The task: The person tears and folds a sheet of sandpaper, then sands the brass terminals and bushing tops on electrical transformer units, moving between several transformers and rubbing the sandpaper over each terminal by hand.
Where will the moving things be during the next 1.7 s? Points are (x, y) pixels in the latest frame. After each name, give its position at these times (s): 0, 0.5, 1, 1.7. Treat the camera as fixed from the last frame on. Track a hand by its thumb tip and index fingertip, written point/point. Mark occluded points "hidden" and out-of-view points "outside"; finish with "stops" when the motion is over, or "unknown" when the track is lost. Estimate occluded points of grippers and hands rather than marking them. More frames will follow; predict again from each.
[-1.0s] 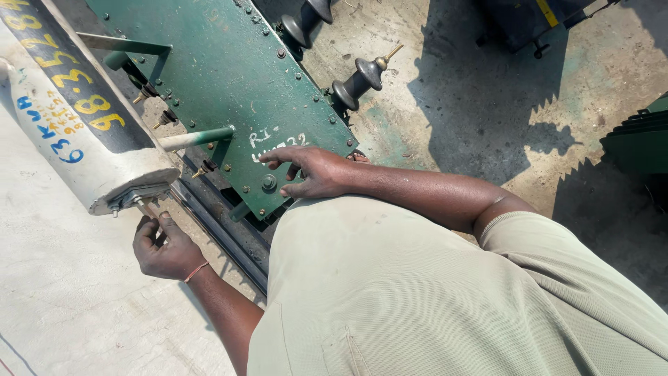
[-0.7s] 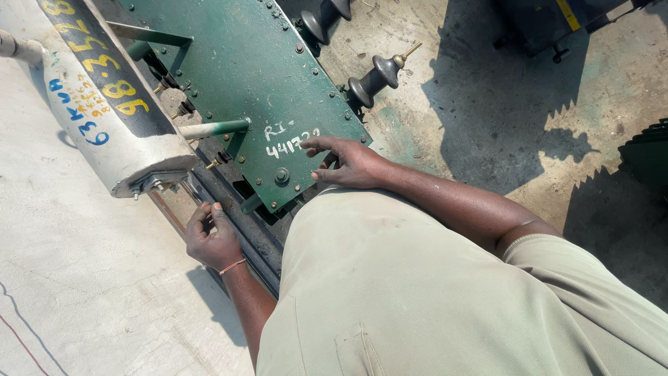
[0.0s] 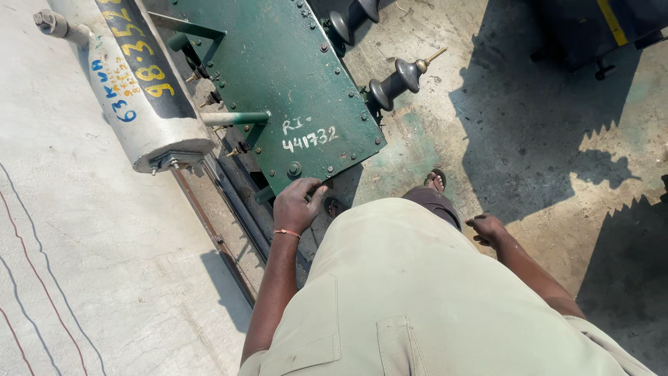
small folded piece of sandpaper: (471, 222) (595, 193) (618, 185) (653, 174)
left hand: (325, 188)/(319, 183) (492, 149)/(489, 137) (575, 104)/(580, 90) (639, 43)/(657, 34)
right hand: (461, 217)/(465, 217) (583, 180)/(584, 179) (625, 222)/(617, 237) (665, 160)/(642, 171)

